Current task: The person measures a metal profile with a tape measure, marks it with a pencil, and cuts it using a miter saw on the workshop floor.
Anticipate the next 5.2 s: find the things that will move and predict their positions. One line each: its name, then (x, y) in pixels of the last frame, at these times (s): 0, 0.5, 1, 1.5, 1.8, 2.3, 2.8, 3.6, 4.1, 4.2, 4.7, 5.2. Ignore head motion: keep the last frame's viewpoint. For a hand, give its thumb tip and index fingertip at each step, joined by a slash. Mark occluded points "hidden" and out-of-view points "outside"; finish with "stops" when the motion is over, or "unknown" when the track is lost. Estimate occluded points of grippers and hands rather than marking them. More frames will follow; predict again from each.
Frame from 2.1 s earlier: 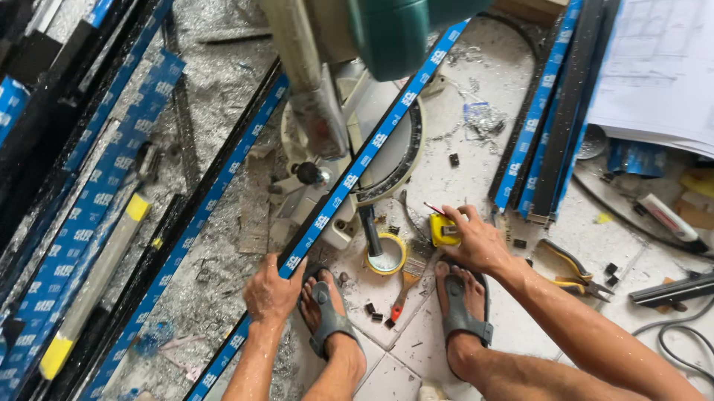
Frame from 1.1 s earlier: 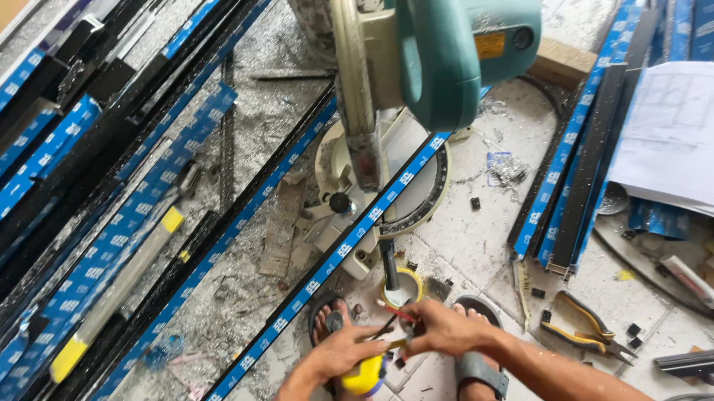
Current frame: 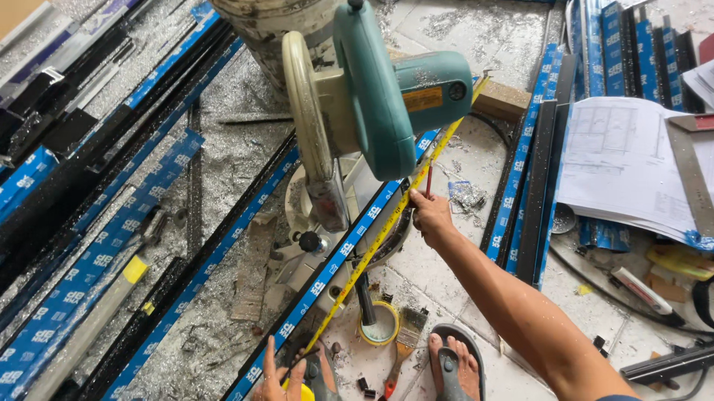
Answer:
yellow tape measure: (297, 391) outside (296, 395) (293, 400) (293, 400) outside outside outside outside outside (335, 394) (358, 377)
red pencil: (428, 182) (414, 191) (406, 226) (416, 235) (382, 223) (381, 222) (381, 221) (375, 227) (381, 218) (398, 219) (405, 358) (398, 352)
left hand: (302, 360)/(267, 338) (292, 363)/(266, 339) (285, 354)/(272, 331) (281, 358)/(270, 337) (282, 359)/(269, 336) (282, 360)/(271, 336) (282, 361)/(271, 337) (281, 362)/(268, 337) (280, 361)/(268, 336) (282, 363)/(269, 336) (342, 345)/(344, 338) (360, 331)/(352, 323)
right hand: (410, 189)/(411, 196) (402, 196)/(400, 209) (409, 235)/(403, 209) (399, 226)/(376, 251) (353, 241)/(356, 246) (351, 242)/(351, 245) (352, 249)/(350, 248) (351, 248)/(352, 250) (354, 250)/(352, 249) (352, 234)/(348, 231) (366, 372)/(361, 353) (366, 379)/(369, 353)

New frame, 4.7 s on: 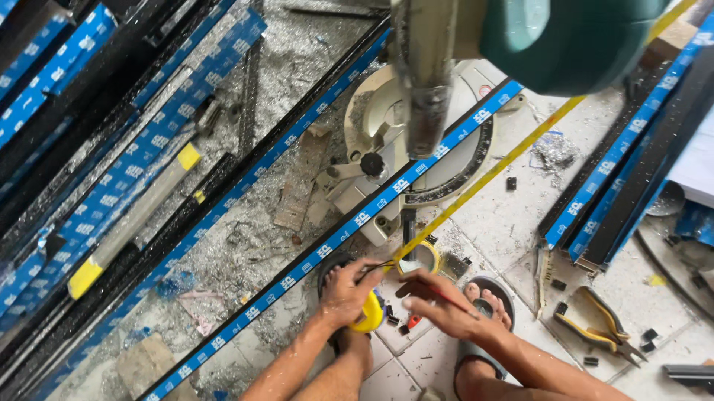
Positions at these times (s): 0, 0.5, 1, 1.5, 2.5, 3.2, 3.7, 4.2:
yellow tape measure: (366, 313) (389, 304) (466, 247) (481, 241) stops
red pencil: (444, 299) (433, 291) (506, 265) (500, 259) (495, 255) stops
long black metal profile with blue film: (326, 248) (326, 248) (329, 243) (322, 251) (327, 246) (317, 237) (320, 233) (309, 239)
teal miter saw: (446, 78) (446, 78) (446, 78) (446, 78) (446, 78) (446, 78) (446, 78) (445, 47)
left hand: (382, 272)/(383, 266) (400, 262)/(392, 254) (330, 237)/(311, 228) (323, 231)/(316, 261) (360, 243)/(325, 238) (363, 207)/(322, 191) (361, 209)/(325, 191) (359, 201)/(323, 185)
right hand: (404, 302)/(399, 283) (400, 308)/(405, 285) (479, 248)/(490, 237) (492, 247)/(498, 226) (507, 264)/(510, 227) (499, 263)/(516, 231) (574, 249)/(603, 209) outside

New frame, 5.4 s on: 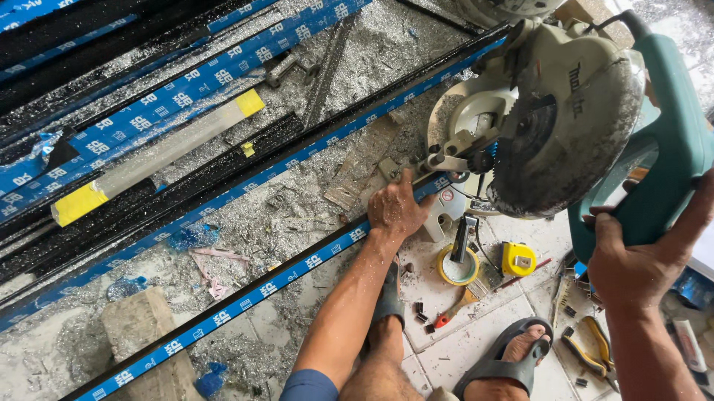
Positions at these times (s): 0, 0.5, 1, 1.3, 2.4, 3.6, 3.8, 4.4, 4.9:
long black metal profile with blue film: (363, 231) (362, 231) (372, 222) (374, 218) (368, 224) (365, 226) (364, 229) stops
teal miter saw: (569, 128) (577, 131) (594, 133) (627, 109) (686, 57) (686, 57) (616, 80) (604, 132) (578, 134)
right hand: (609, 212)/(708, 173) (606, 216)/outside (624, 212)/outside outside (476, 174)/(488, 161) (632, 59)/(604, 62) outside (651, 191)/outside (615, 210)/(710, 159)

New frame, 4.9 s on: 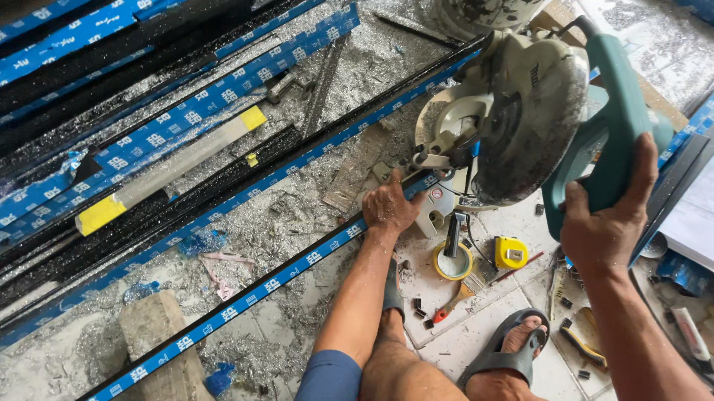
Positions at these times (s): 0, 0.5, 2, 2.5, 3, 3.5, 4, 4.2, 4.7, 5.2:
long black metal profile with blue film: (357, 228) (359, 223) (355, 217) (353, 219) (348, 222) (343, 226) (333, 226) (333, 224) (333, 224) (340, 211)
short cut metal profile with blue film: hidden hidden hidden hidden hidden hidden (679, 142) (679, 142) (552, 114) (705, 185)
teal miter saw: (535, 123) (555, 133) (534, 138) (524, 138) (506, 139) (535, 101) (520, 99) (527, 76) stops
left hand: (426, 191)/(397, 173) (433, 190)/(399, 172) (429, 193)/(394, 176) (429, 195)/(394, 177) (425, 195)/(390, 180) (424, 201)/(380, 174) (359, 262)/(317, 229) (357, 265)/(311, 228) (340, 274)/(306, 238) (342, 272)/(314, 236)
right hand: (578, 189)/(647, 135) (579, 191)/(651, 145) (550, 208)/(605, 176) (542, 209)/(596, 180) (521, 216)/(558, 195) (658, 53)/outside outside outside (504, 127)/(541, 131) (654, 247)/(660, 238)

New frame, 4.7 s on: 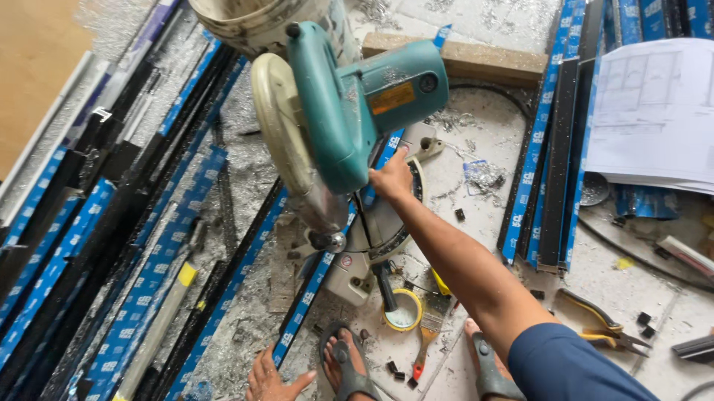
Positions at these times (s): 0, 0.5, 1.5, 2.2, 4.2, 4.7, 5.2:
long black metal profile with blue film: (297, 317) (298, 300) (293, 307) (268, 379) outside stops
short cut metal profile with blue film: (396, 136) (553, 130) (598, 171) (574, 217) stops
left hand: (313, 366)/(272, 346) (318, 360)/(279, 340) (306, 372)/(267, 350) (292, 323)/(285, 323) outside outside outside
right hand: (366, 169)/(408, 147) (558, 206)/(566, 189) (570, 225)/(610, 207) (454, 266)/(444, 242) unknown

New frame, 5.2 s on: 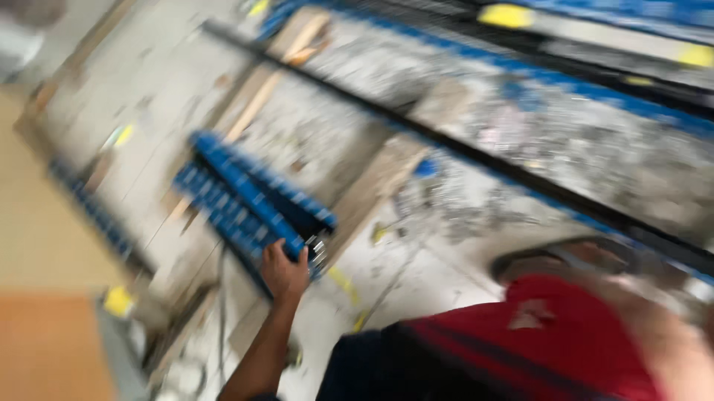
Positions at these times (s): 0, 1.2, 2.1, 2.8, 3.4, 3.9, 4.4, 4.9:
long black metal profile with blue film: (469, 156) (597, 213) (605, 216) (609, 203) (631, 200) (629, 198) (622, 200) (621, 204)
left hand: (306, 251)/(285, 246) (703, 249)/(662, 242) (706, 252)/(675, 240) outside outside outside outside outside

